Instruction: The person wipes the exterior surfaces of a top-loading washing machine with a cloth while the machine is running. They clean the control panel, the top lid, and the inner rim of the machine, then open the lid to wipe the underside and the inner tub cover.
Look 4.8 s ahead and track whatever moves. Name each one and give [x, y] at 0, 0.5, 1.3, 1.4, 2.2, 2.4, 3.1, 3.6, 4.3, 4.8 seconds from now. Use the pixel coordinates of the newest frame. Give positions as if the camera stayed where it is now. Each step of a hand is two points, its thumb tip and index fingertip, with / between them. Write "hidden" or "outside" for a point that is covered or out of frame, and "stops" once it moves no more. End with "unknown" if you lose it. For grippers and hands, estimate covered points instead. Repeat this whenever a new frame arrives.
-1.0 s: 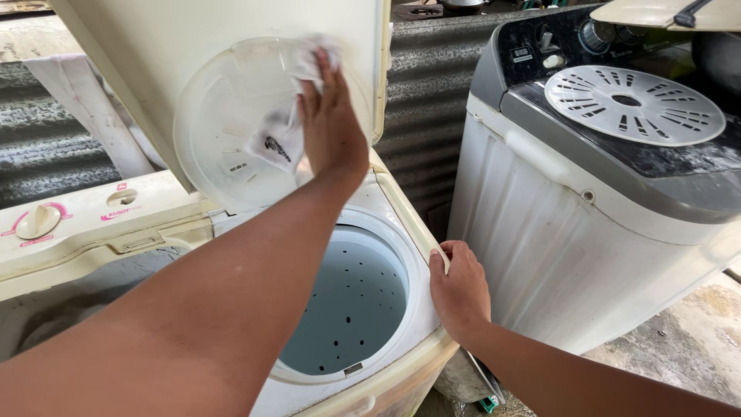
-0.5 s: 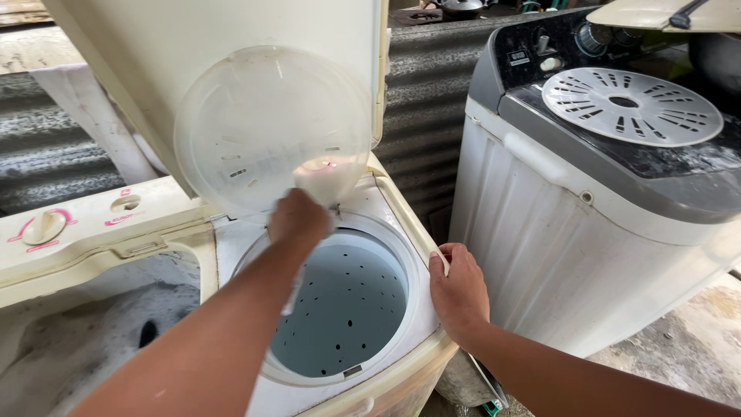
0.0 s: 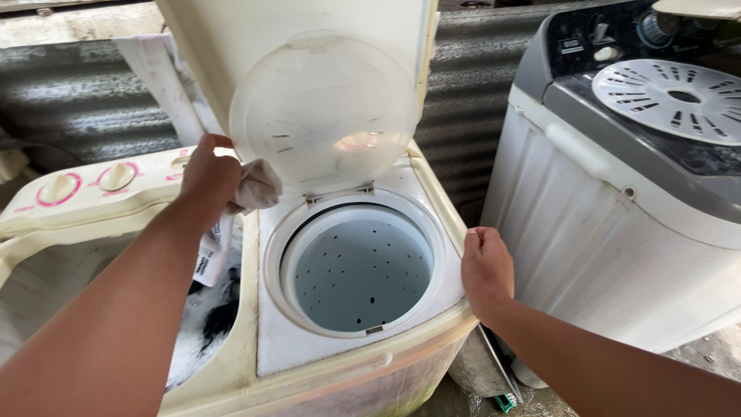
white sock cloth with black print: [241, 203] [229, 294] [391, 158] [395, 164] [473, 159] [448, 205] [447, 237] [384, 291] [375, 257] [284, 140]
round translucent spin tub cover: [323, 114] [356, 261] stops
left hand: [229, 173]/[233, 146] [229, 249]/[247, 252] [407, 181]/[406, 160] [427, 174]/[418, 160] [443, 160]/[463, 165] [412, 175]/[430, 177] [354, 217]/[346, 223] [322, 274]/[323, 281] [335, 214]/[364, 231] [274, 148]/[274, 150]
right hand: [472, 230]/[471, 235] [478, 230]/[469, 239] [469, 228]/[467, 237] [466, 227]/[465, 237] [474, 235]/[473, 235] [487, 206]/[441, 216] [514, 241]/[507, 239] [522, 267]/[513, 262] [394, 241]/[389, 231] [423, 222]/[419, 202]

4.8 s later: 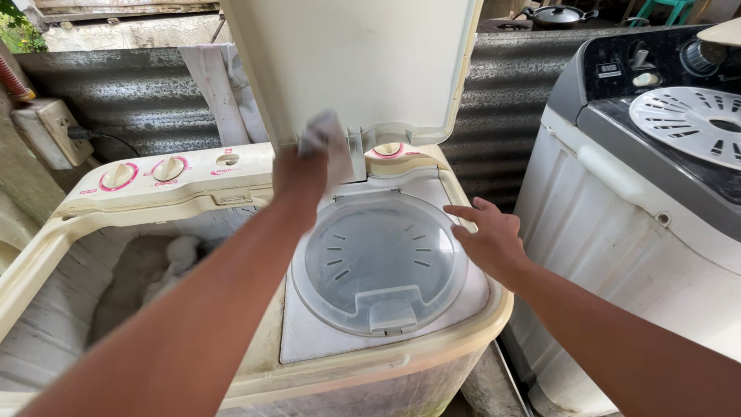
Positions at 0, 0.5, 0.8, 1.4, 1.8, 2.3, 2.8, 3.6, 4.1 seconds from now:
white sock cloth with black print: [326, 145] [353, 115] [401, 122] [479, 13] [459, 15] outside [308, 131] [314, 141] [303, 143]
left hand: [317, 151]/[316, 153] [379, 124]/[360, 98] [432, 138]/[422, 134] [476, 7]/[477, 12] [455, 46]/outside [314, 8]/outside [333, 145]/[293, 113] [350, 160]/[332, 126] [347, 165]/[323, 131]
right hand: [452, 232]/[448, 213] [447, 249]/[438, 228] [450, 249]/[441, 231] [453, 246]/[444, 229] [458, 246]/[448, 229] [458, 244]/[449, 231] [451, 243]/[446, 231] [449, 245]/[442, 232] [442, 252]/[438, 233]

